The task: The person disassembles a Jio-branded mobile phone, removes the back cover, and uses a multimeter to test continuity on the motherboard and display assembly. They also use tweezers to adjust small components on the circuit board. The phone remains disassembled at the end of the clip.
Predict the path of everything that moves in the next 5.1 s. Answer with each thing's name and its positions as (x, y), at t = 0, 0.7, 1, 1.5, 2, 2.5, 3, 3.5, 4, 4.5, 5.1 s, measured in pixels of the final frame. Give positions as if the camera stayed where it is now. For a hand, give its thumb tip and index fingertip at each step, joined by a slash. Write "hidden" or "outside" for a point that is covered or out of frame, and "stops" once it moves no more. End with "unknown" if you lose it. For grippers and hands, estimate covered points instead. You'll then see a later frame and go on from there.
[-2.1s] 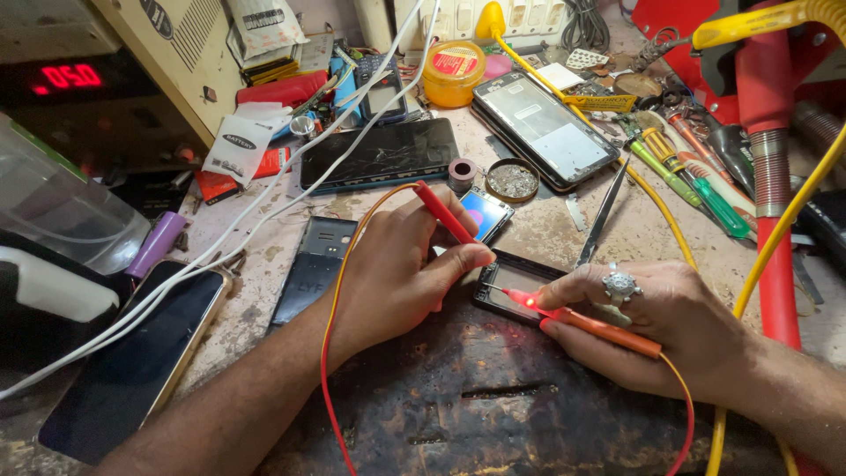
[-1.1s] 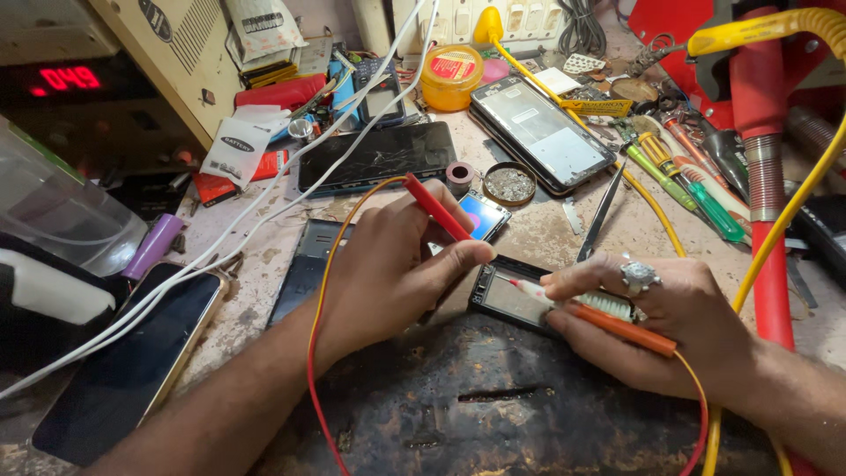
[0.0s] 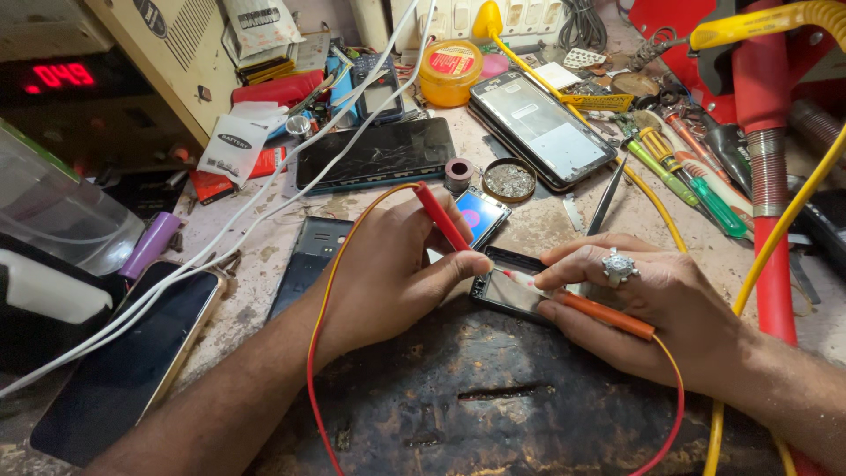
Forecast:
red test probe: (443, 221) (418, 193) (354, 165) (224, 91) (228, 123) (65, 86) (98, 80) (500, 285) (493, 301) (488, 299) (486, 298)
orange test probe with LED tip: (582, 304) (799, 279) (656, 246) (634, 234) (380, 159) (344, 265) (489, 271) (718, 256) (684, 338) (678, 341) (675, 339)
black phone front housing with keypad: (529, 288) (551, 295) (548, 292) (545, 283) (351, 179) (356, 209) stops
dark phone back cover: (308, 266) (308, 266) (308, 266) (308, 266) (308, 266) (304, 308) (431, 352) (516, 355) (531, 339) stops
left hand: (491, 270)/(450, 250) (480, 224)/(453, 222) (416, 155)/(411, 174) (231, 36)/(299, 104) (226, 67)/(290, 121) (24, 22)/(168, 67) (58, 12)/(199, 47) (542, 312)/(536, 294) (527, 339)/(520, 318) stops
right hand: (552, 313)/(546, 285) (765, 241)/(707, 265) (583, 274)/(608, 247) (562, 312)/(568, 233) (370, 215)/(370, 180) (376, 276)/(333, 277) (494, 346)/(484, 303) (681, 257)/(626, 231) (641, 352)/(629, 333) (638, 352)/(627, 340) (633, 351)/(619, 335)

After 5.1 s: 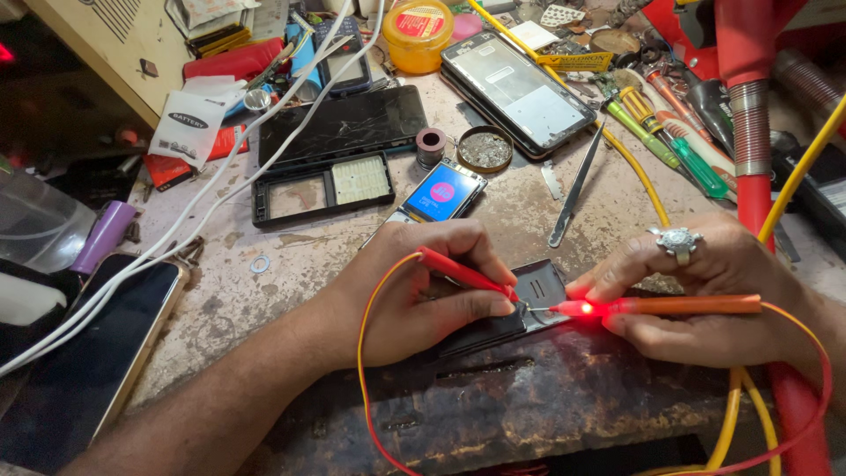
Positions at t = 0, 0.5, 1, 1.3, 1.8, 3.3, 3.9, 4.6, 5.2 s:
red test probe: (467, 275) (464, 279) (463, 280) (464, 279) (465, 281) (455, 275) (470, 303) (657, 338) (737, 278)
orange test probe with LED tip: (658, 305) (650, 301) (648, 300) (648, 299) (648, 296) (642, 301) (673, 271) (700, 328) (757, 232)
dark phone back cover: (509, 317) (508, 317) (507, 318) (507, 318) (508, 317) (501, 317) (517, 311) (522, 307) (526, 305)
left hand: (506, 312)/(496, 291) (507, 314)/(494, 297) (506, 316)/(496, 299) (504, 315)/(495, 298) (502, 317)/(493, 299) (495, 308)/(483, 294) (527, 307)/(515, 267) (576, 363)/(580, 301) (528, 340)/(492, 300)
right hand: (617, 319)/(603, 304) (612, 316)/(593, 299) (608, 316)/(589, 300) (608, 314)/(587, 299) (611, 314)/(590, 294) (607, 318)/(581, 302) (637, 302)/(629, 292) (619, 303)/(634, 273) (668, 245)/(695, 214)

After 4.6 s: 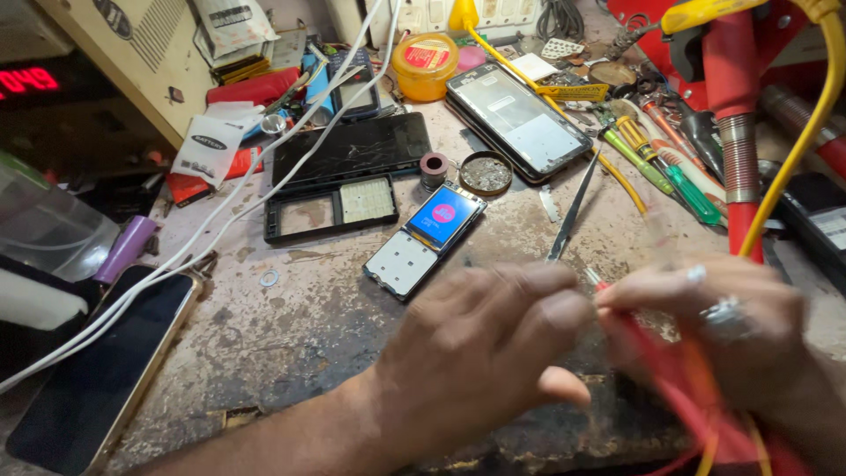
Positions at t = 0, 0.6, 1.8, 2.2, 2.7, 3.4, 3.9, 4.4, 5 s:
red test probe: (654, 360) (734, 302) (707, 312) (703, 313) (687, 310) (628, 284) (356, 142) (330, 246) (403, 231)
orange test probe with LED tip: (697, 350) (752, 256) (700, 258) (696, 260) (684, 266) (635, 292) (621, 150) (558, 227) (539, 218)
dark phone back cover: (519, 325) (523, 323) (347, 195) (313, 213) stops
phone board with blue Jio screen: (424, 239) (424, 239) (424, 239) (434, 234) (441, 245) (440, 253) (439, 260) (439, 260) (453, 253)
left hand: (572, 381)/(575, 320) (526, 358)/(491, 317) (372, 216)/(346, 188) (470, 280)/(423, 209) (458, 285)/(434, 238) (527, 319)/(516, 237) (420, 171)/(416, 158) (377, 279)/(377, 260) (464, 248)/(469, 227)
right hand: (617, 324)/(631, 295) (666, 267)/(691, 238) (625, 275)/(637, 251) (622, 273)/(631, 254) (613, 277)/(620, 252) (553, 320)/(558, 260) (572, 143)/(555, 156) (534, 270)/(518, 220) (519, 288)/(510, 220)

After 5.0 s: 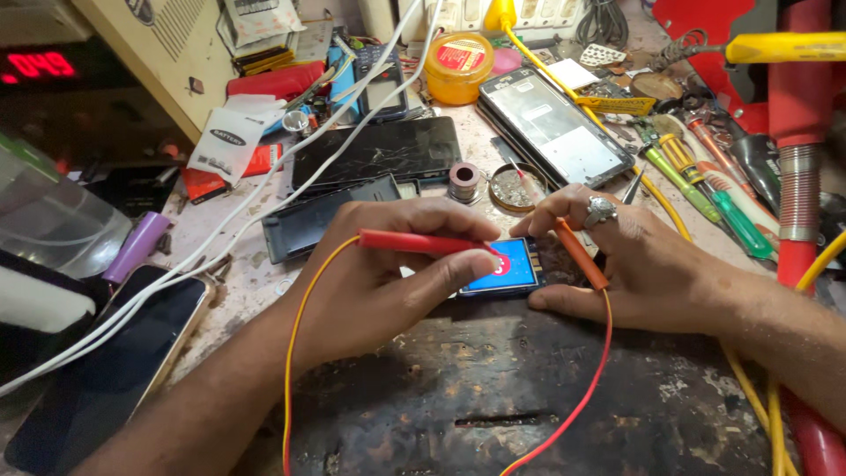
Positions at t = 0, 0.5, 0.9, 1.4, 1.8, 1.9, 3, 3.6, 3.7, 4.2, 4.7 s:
red test probe: (426, 243) (443, 284) (448, 274) (463, 292) (464, 278) stops
orange test probe with LED tip: (566, 234) (613, 217) (662, 262) (667, 251) (665, 255) (663, 255) (648, 264) (648, 277) (646, 277) (644, 266) (646, 276)
phone board with blue Jio screen: (476, 270) (486, 288) (479, 285) (483, 283) (475, 283) stops
left hand: (490, 267)/(495, 243) (497, 301)/(496, 270) (502, 298)/(497, 278) (501, 312)/(500, 277) (499, 305)/(493, 282) (498, 304)/(493, 281) (498, 297)/(495, 282) stops
right hand: (539, 306)/(534, 234) (576, 264)/(555, 219) (636, 271)/(619, 248) (643, 273)/(615, 266) (631, 284)/(618, 267) (630, 284)/(620, 267) (604, 293)/(605, 277) (615, 304)/(608, 286) (615, 305)/(606, 287) (606, 293)/(605, 275) (615, 301)/(608, 281)

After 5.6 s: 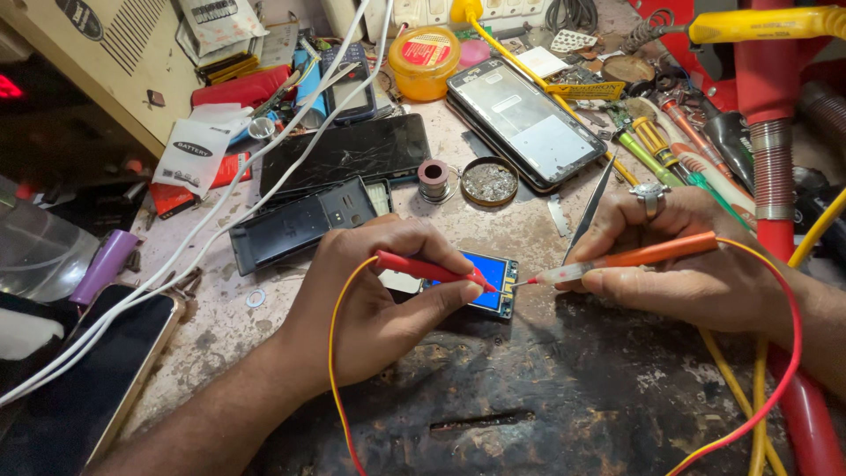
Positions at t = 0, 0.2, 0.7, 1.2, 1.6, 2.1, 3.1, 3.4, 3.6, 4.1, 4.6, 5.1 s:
red test probe: (434, 272) (433, 273) (435, 274) (435, 276) (435, 269) (439, 262) (439, 267) (439, 267) (439, 267) (417, 267) (540, 374) (594, 273)
orange test probe with LED tip: (625, 259) (625, 260) (626, 260) (626, 260) (624, 261) (624, 261) (626, 252) (628, 256) (625, 262) (710, 222) hidden (702, 114)
left hand: (471, 298)/(462, 279) (471, 297)/(461, 278) (467, 300)/(465, 280) (466, 300)/(466, 281) (468, 290)/(464, 273) (473, 282)/(468, 263) (477, 289)/(465, 271) (477, 289)/(461, 271) (477, 288)/(462, 271) (471, 269)/(451, 240) (544, 353)/(507, 311) (483, 326)/(470, 238)
right hand: (592, 289)/(588, 270) (591, 288)/(587, 269) (596, 289)/(587, 269) (601, 286)/(586, 272) (601, 287)/(588, 272) (595, 290)/(585, 269) (595, 278)/(588, 268) (594, 284)/(589, 266) (596, 290)/(586, 274) (694, 214)/(649, 220) (572, 398)/(565, 349) (716, 129)/(709, 98)

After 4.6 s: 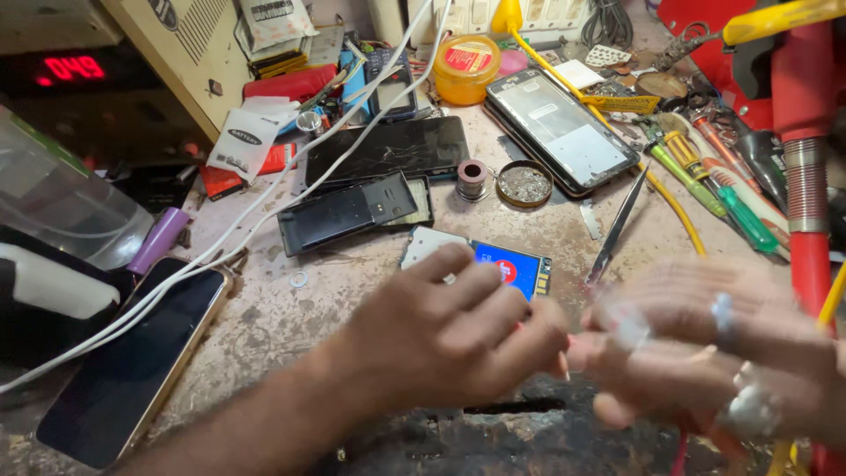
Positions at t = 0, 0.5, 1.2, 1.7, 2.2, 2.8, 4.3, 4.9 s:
red test probe: (582, 354) (635, 265) (702, 153) stops
orange test probe with LED tip: hidden (733, 129) (663, 169) stops
phone board with blue Jio screen: (477, 266) (482, 271) (476, 275) (470, 275) stops
metal tweezers: (616, 230) (616, 230) (614, 251) (590, 306) (605, 260) (709, 182) (648, 257) (654, 255)
left hand: (570, 348)/(535, 306) (506, 323)/(498, 237) (508, 322)/(492, 248) (497, 316)/(484, 249) (494, 320)/(484, 253) (496, 324)/(487, 252) (482, 317)/(508, 233) (495, 328)/(509, 237)
right hand: (598, 391)/(596, 341) (743, 147)/(737, 117) (648, 250)/(608, 238) (630, 319)/(591, 294) (614, 280)/(610, 259) (657, 212)/(639, 161) (583, 294)/(575, 270) (584, 292)/(576, 267)

